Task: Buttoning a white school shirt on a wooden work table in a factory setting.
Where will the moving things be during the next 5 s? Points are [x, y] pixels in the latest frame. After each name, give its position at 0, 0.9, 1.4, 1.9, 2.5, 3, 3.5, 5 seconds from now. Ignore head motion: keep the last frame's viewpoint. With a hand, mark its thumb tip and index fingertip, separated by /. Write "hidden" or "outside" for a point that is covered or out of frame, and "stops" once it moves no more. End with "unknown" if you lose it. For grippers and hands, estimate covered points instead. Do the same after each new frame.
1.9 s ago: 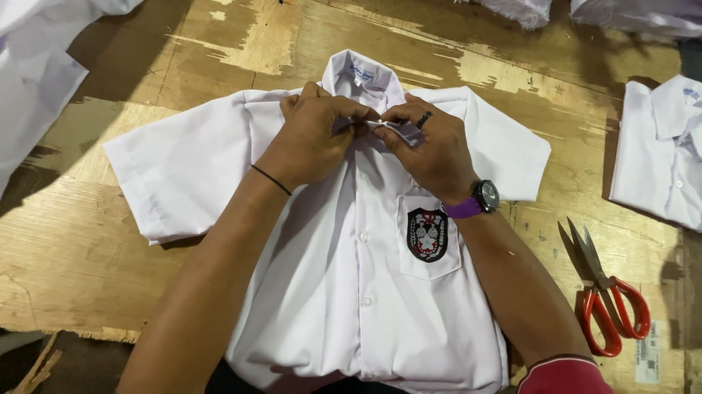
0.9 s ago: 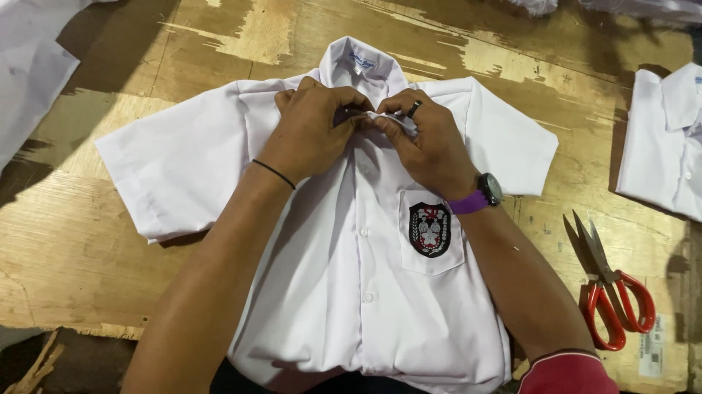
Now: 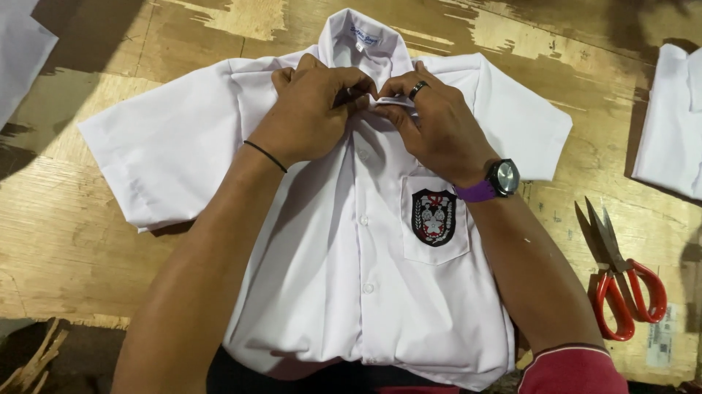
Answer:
left hand: [361, 100]/[372, 104] [361, 98]/[365, 101] [356, 101]/[368, 98] [368, 104]/[370, 101] [364, 99]/[367, 101] [360, 104]/[365, 106] [363, 96]/[368, 99] [363, 117]/[370, 104]
right hand: [380, 110]/[385, 94] [378, 111]/[382, 96] [380, 107]/[377, 103] [378, 115]/[377, 98] [376, 113]/[381, 95] [372, 117]/[373, 109] [375, 108]/[374, 102] [377, 109]/[371, 104]

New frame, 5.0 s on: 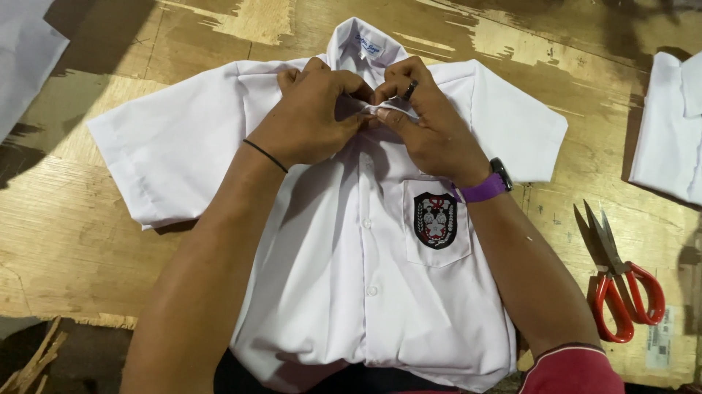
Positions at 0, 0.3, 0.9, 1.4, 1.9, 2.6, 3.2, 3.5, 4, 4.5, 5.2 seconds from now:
left hand: [367, 120]/[373, 107] [369, 120]/[373, 103] [358, 112]/[362, 99] [354, 98]/[357, 90] [365, 87]/[368, 102] [369, 96]/[362, 92] [375, 116]/[367, 73] [346, 107]/[326, 86] [372, 128]/[356, 101] unknown
right hand: [381, 111]/[376, 106] [385, 103]/[383, 102] [388, 108]/[382, 99] [382, 103]/[387, 91] [386, 100]/[386, 91] [391, 110]/[387, 94] [389, 99]/[396, 93] [369, 107]/[382, 103] [385, 86]/[392, 98] [361, 82]/[384, 94] [363, 68]/[404, 82]

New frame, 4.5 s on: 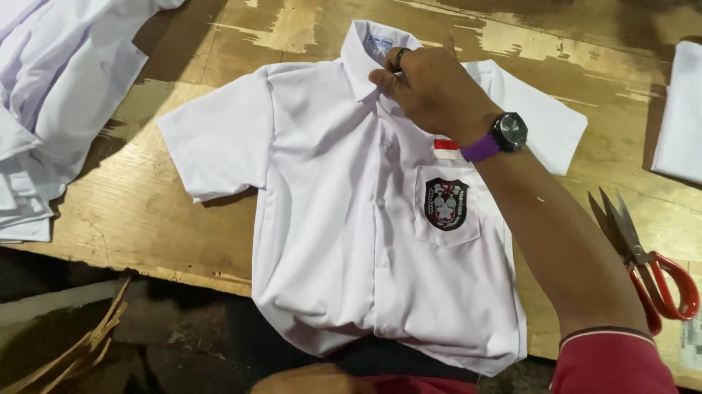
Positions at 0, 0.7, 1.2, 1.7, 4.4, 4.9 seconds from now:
right hand: [372, 74]/[394, 86] [373, 62]/[413, 75] [390, 40]/[434, 68] [373, 61]/[432, 82] [340, 35]/[395, 63] [352, 62]/[385, 46]

